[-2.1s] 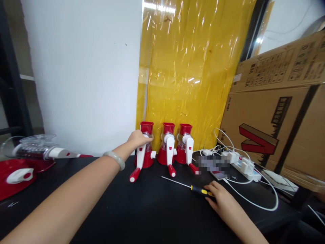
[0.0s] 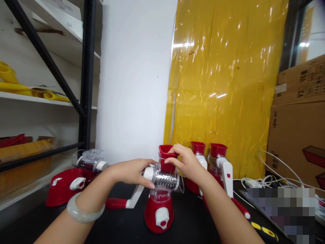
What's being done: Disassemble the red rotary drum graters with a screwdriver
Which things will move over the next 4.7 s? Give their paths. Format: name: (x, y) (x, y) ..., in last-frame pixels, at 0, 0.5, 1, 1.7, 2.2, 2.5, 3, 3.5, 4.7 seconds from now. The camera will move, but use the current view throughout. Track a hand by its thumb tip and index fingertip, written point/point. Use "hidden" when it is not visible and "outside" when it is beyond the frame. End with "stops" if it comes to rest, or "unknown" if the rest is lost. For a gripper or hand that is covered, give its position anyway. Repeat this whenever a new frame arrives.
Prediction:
red food pusher: (167, 157) (186, 138) (180, 167) (176, 169) (178, 177) (181, 176) stops
left hand: (154, 190)/(159, 166) (155, 186)/(160, 164) (149, 184)/(158, 164) (149, 184)/(152, 170) (149, 182)/(151, 172) (149, 182)/(150, 173) (146, 185)/(146, 171) (147, 182)/(153, 171) (153, 178)/(153, 171)
right hand: (166, 157)/(170, 160) (191, 138)/(190, 140) (175, 160)/(178, 161) (174, 173)/(177, 169) (176, 177)/(179, 172) (178, 171)/(179, 168) (177, 159)/(181, 168) (167, 196)/(168, 179) (169, 188)/(165, 186)

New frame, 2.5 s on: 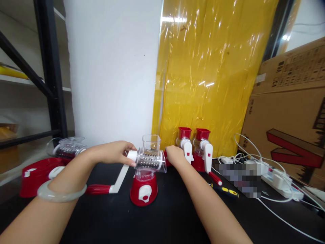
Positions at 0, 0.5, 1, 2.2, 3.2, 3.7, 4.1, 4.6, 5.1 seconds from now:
white crank handle with red grip: (119, 181) (118, 181) (120, 179) (121, 179) (122, 178) (119, 179) (119, 178) (117, 179) (103, 171)
left hand: (136, 166)/(137, 158) (133, 169)/(133, 157) (134, 167)/(139, 156) (140, 162)/(140, 156) (140, 163)/(139, 156) (138, 163)/(138, 154) (137, 165)/(140, 156) (137, 166)/(140, 156) (114, 160)/(119, 149)
right hand: (165, 155)/(166, 152) (164, 144)/(167, 152) (154, 176)/(154, 162) (155, 170)/(152, 168) (158, 171)/(155, 162) (151, 183)/(146, 175) (153, 174)/(153, 182) (153, 174)/(154, 182) (153, 173)/(155, 180)

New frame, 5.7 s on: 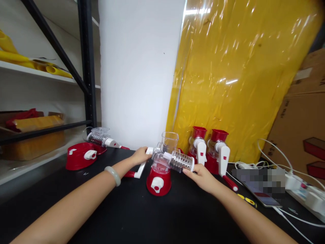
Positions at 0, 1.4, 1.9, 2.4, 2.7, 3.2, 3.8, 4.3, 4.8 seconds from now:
white crank handle with red grip: (141, 169) (141, 160) (141, 161) (140, 165) stops
perforated metal grater drum: (182, 161) (164, 153) stops
left hand: (153, 156)/(152, 154) (146, 159)/(145, 154) (145, 158)/(145, 154) (146, 159)/(145, 154) (147, 160)/(145, 151) (148, 154)/(150, 143) (151, 191)/(162, 164) (159, 200)/(155, 164) (159, 194)/(158, 169)
right hand: (183, 170)/(191, 181) (158, 146)/(158, 144) unknown

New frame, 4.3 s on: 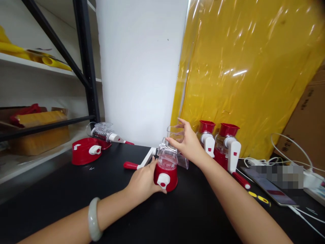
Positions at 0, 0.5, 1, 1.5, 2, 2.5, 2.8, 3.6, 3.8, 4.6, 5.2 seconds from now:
red grater base with white knob: (166, 178) (166, 177) (165, 174) (164, 172) (153, 148) (140, 141) (143, 144) (145, 146) (145, 146) (145, 146) (151, 146)
clear plastic grater housing: (172, 149) (172, 147) (189, 141) (195, 154) (195, 156) (188, 158) (187, 158) (185, 157) (184, 156) (183, 160) (179, 160)
white crank handle with red grip: (145, 161) (145, 161) (145, 161) (145, 161) (145, 161) (145, 161) (145, 161) (145, 161) (150, 161) (136, 183) (136, 183)
left hand: (165, 195)/(160, 159) (165, 190)/(163, 164) (165, 190)/(161, 161) (161, 184)/(164, 158) (154, 158)/(147, 136) (140, 150)/(140, 135) (141, 153)/(142, 137) (137, 149)/(135, 133) (146, 170)/(141, 166) (147, 150)/(141, 133) (155, 148)/(146, 132)
right hand: (166, 139)/(177, 119) (174, 141)/(173, 118) (196, 127)/(200, 105) (193, 131)/(193, 122) (194, 132)/(192, 124) (186, 142)/(185, 132) (186, 142)/(185, 133) (183, 146)/(183, 137) (183, 147)/(183, 137) (182, 151)/(181, 140) (182, 156)/(179, 137)

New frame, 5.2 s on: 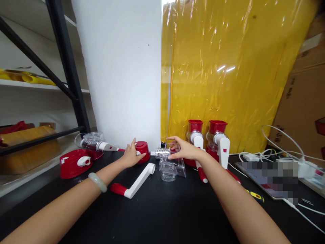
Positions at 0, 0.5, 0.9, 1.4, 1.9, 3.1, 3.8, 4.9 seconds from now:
black and yellow screwdriver: (251, 193) (251, 193) (251, 193) (251, 193) (226, 185) (206, 181) (191, 173) (197, 183)
clear plastic grater housing: (171, 163) (171, 157) (163, 178) (157, 168) (153, 170) (145, 177) (141, 173) (139, 183)
left hand: (145, 153)/(136, 138) (149, 169)/(150, 146) (155, 182)/(158, 172) (154, 176)/(154, 154) (154, 180)/(157, 156) (149, 181)/(155, 160) (131, 181)/(143, 146) (127, 190)/(131, 151)
right hand: (169, 160)/(167, 140) (179, 131)/(177, 132) (163, 143)/(161, 150) (203, 114)/(201, 117) (237, 188)/(233, 184) (222, 191)/(216, 180) (205, 179)/(199, 172) (212, 187)/(205, 180)

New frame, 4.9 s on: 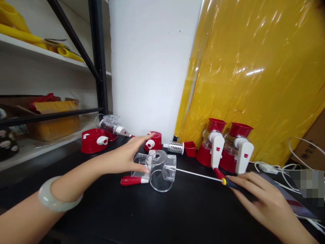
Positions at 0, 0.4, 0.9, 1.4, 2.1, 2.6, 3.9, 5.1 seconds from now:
black and yellow screwdriver: (223, 181) (221, 183) (222, 184) (221, 180) (222, 181) (223, 180) (224, 179) (240, 172)
clear plastic grater housing: (159, 169) (162, 172) (163, 171) (163, 170) (163, 171) (164, 172) (164, 172) (164, 160)
left hand: (148, 173)/(152, 137) (165, 175)/(171, 154) (165, 175)/(171, 153) (165, 174)/(171, 153) (165, 175)/(171, 153) (166, 176)/(173, 154) (166, 176)/(172, 154) (162, 172)/(164, 148)
right hand: (234, 188)/(228, 180) (235, 190)/(231, 175) (243, 176)/(237, 177) (255, 175)/(241, 170) (250, 177)/(240, 178) (253, 173)/(241, 175) (247, 176)/(245, 172) (265, 171)/(264, 173)

